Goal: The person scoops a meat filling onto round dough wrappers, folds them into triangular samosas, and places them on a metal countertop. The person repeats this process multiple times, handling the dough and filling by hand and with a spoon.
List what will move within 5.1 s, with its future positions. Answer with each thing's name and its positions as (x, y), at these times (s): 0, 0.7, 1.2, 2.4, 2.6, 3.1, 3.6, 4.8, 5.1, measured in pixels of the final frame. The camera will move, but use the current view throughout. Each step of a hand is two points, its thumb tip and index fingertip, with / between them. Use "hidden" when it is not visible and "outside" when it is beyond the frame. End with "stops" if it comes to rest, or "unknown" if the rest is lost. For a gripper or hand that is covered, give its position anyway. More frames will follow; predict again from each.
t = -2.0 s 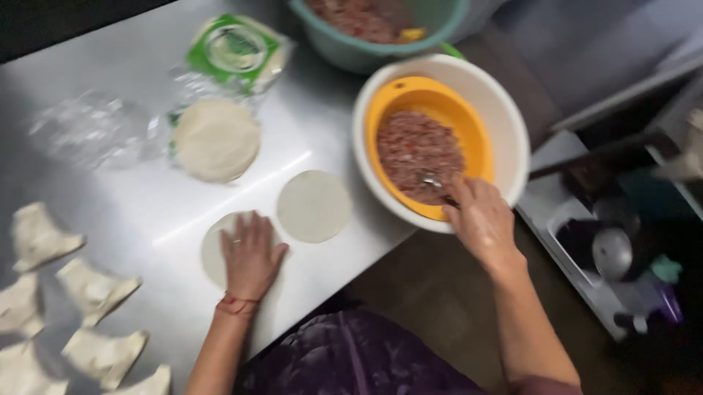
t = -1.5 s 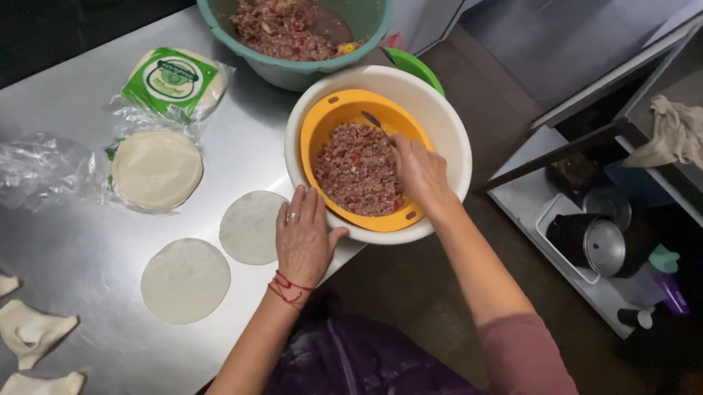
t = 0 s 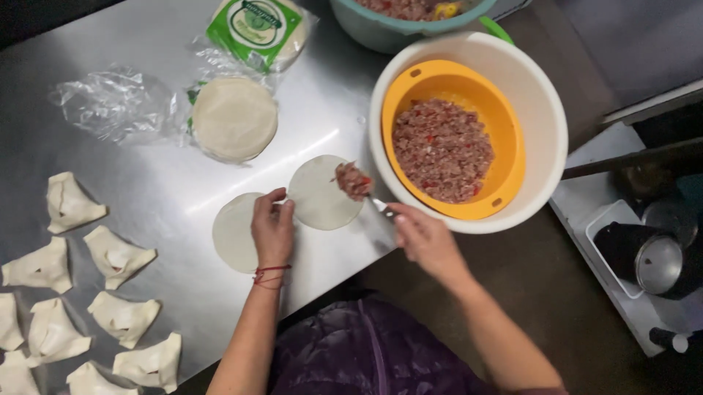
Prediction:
metal spoon with dark handle: (376, 203) (342, 217) (459, 156) (420, 187) (358, 200) (445, 191) (466, 196) stops
left hand: (288, 204)/(281, 192) (310, 190)/(307, 190) (329, 196)/(315, 183) (294, 178)/(283, 156) (299, 206)/(292, 190) (307, 207)/(301, 187) (311, 210)/(304, 196) (305, 195)/(297, 191) (318, 190)/(306, 189)
right hand: (401, 220)/(390, 210) (357, 243)/(351, 226) (474, 178)/(473, 160) (454, 206)/(438, 198) (376, 220)/(372, 203) (446, 203)/(446, 187) (373, 233)/(367, 221) (340, 199)/(343, 191) (324, 214)/(323, 199)

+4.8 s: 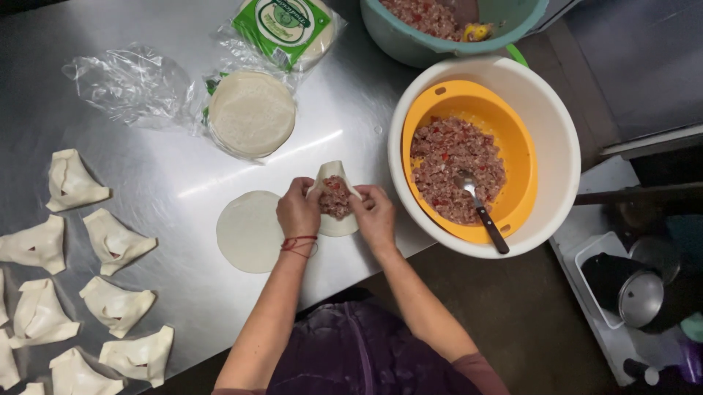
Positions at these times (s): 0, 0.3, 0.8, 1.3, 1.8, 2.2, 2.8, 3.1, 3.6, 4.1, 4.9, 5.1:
dough wrapper for samosa: (335, 199) (332, 189) (342, 195) (336, 201) (336, 199) (335, 198) (334, 200) (336, 199) (351, 200) (180, 163) (158, 179) (158, 179)
dough wrapper for samosa: (254, 232) (254, 232) (254, 232) (254, 232) (254, 232) (254, 232) (254, 232) (254, 232) (254, 232) (254, 232) (265, 227) (269, 243)
left hand: (319, 190)/(310, 185) (333, 187)/(320, 185) (340, 194)/(337, 190) (326, 161)/(327, 159) (326, 221)/(320, 192) (323, 227)/(315, 205) (320, 214)/(302, 203) (320, 219)/(307, 199) (353, 200)/(342, 189) (168, 146)/(158, 150) (231, 209)/(234, 199) (235, 243)/(248, 233)
right hand: (352, 198)/(355, 190) (337, 212)/(338, 196) (332, 160)/(345, 161) (337, 166)/(336, 156) (359, 207)/(359, 201) (334, 225)/(333, 218) (348, 216)/(363, 212) (351, 214)/(362, 209) (365, 207)/(364, 192) (365, 208)/(362, 203) (280, 218)/(278, 196) (275, 216)/(274, 212)

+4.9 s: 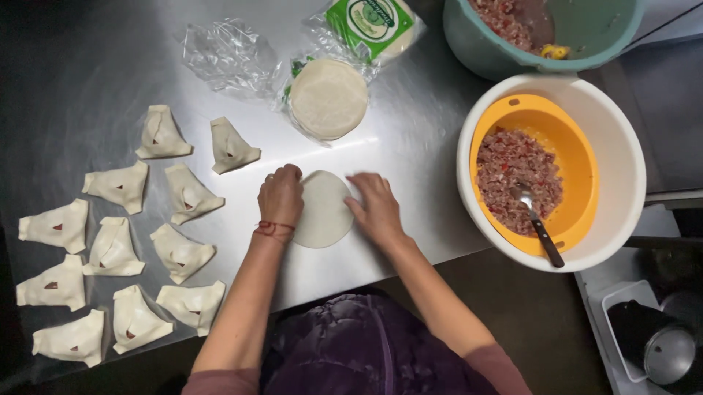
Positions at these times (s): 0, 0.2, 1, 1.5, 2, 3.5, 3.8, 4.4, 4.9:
metal spoon with dark handle: (538, 225) (538, 225) (547, 209) (561, 213) (529, 216) (385, 235) (409, 234) (526, 173) (515, 204)
dough wrapper for samosa: (321, 208) (327, 223) (374, 205) stops
left hand: (295, 186)/(298, 177) (302, 216)/(316, 209) (394, 203)/(384, 168) (508, 226)/(508, 191) (515, 231)/(512, 198) (358, 198)/(356, 194) (363, 218)/(361, 205) (521, 233)/(515, 197) (522, 236)/(516, 196)
right hand: (347, 199)/(350, 178) (341, 197)/(339, 194) (557, 240)/(568, 221) (578, 223)/(576, 206) (542, 227)/(537, 217) (401, 267)/(401, 248) (424, 259)/(424, 240) (549, 188)/(547, 172) (537, 220)/(531, 209)

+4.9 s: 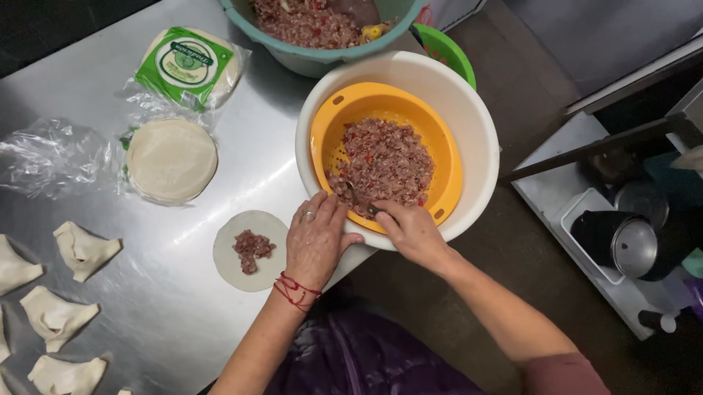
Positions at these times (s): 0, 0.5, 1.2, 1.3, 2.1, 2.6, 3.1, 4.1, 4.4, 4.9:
metal spoon with dark handle: (365, 204) (393, 192) (264, 271) (265, 271) (275, 261) (296, 250) (427, 206) (397, 227) stops
left hand: (361, 241)/(343, 203) (293, 232)/(285, 212) (226, 259)/(222, 250) (222, 261)/(217, 250) (232, 269)/(217, 250) (226, 247)/(230, 244) (300, 203)/(309, 192) (210, 259)/(194, 249) (206, 255)/(201, 249) (217, 259)/(210, 257)
right hand: (378, 216)/(375, 205) (409, 203)/(400, 196) (276, 300)/(269, 281) (277, 297)/(269, 281) (284, 279)/(281, 263) (307, 273)/(306, 254) (436, 238)/(437, 218) (262, 246)/(271, 235) (264, 245)/(272, 237) (263, 250)/(264, 241)

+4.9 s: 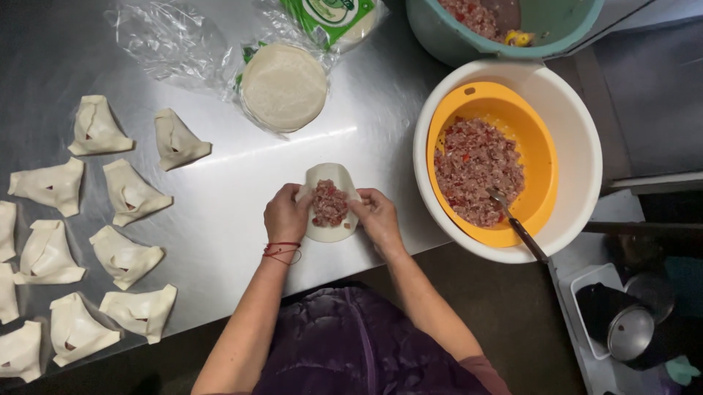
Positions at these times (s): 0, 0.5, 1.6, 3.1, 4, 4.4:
dough wrapper for samosa: (330, 202) (327, 193) (335, 210) (331, 202) (354, 199) (205, 127)
left hand: (312, 196)/(302, 192) (329, 192)/(316, 194) (323, 173)/(323, 171) (319, 216)/(300, 204) (356, 202)/(341, 186) (189, 109)/(183, 106)
right hand: (352, 203)/(352, 195) (331, 213)/(332, 202) (336, 176)/(336, 170) (345, 217)/(358, 209) (370, 195)/(367, 186) (389, 185)/(383, 181)

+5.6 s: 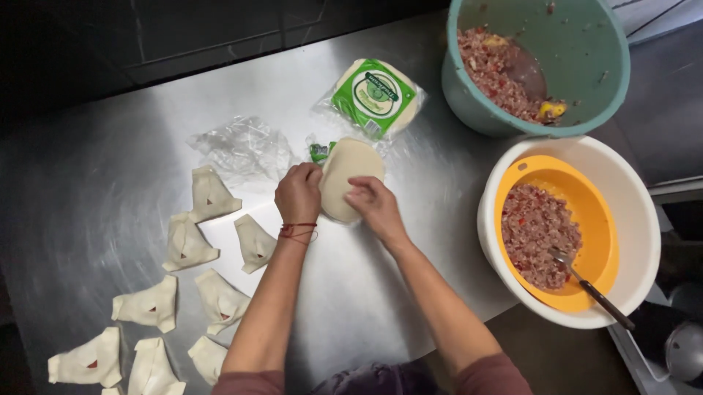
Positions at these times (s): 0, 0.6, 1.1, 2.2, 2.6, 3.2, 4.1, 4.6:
single round dough wrapper: hidden hidden hidden hidden hidden (357, 226) (380, 267) (419, 273)
clear plastic separator sheet: hidden hidden hidden hidden hidden (341, 263) (378, 290) (304, 301)
left hand: (316, 171)/(316, 168) (305, 175)/(307, 173) (321, 191)/(310, 182) (311, 197)/(309, 194) (311, 197)/(309, 193) (300, 224)/(315, 213) (361, 272)/(369, 268) (251, 300)/(262, 298)
right hand: (348, 197)/(350, 184) (357, 179)/(356, 167) (389, 182)/(388, 175) (366, 162)/(369, 154) (354, 180)/(358, 164) (373, 216)/(371, 210) (410, 265)/(417, 236) (459, 267)/(447, 261)

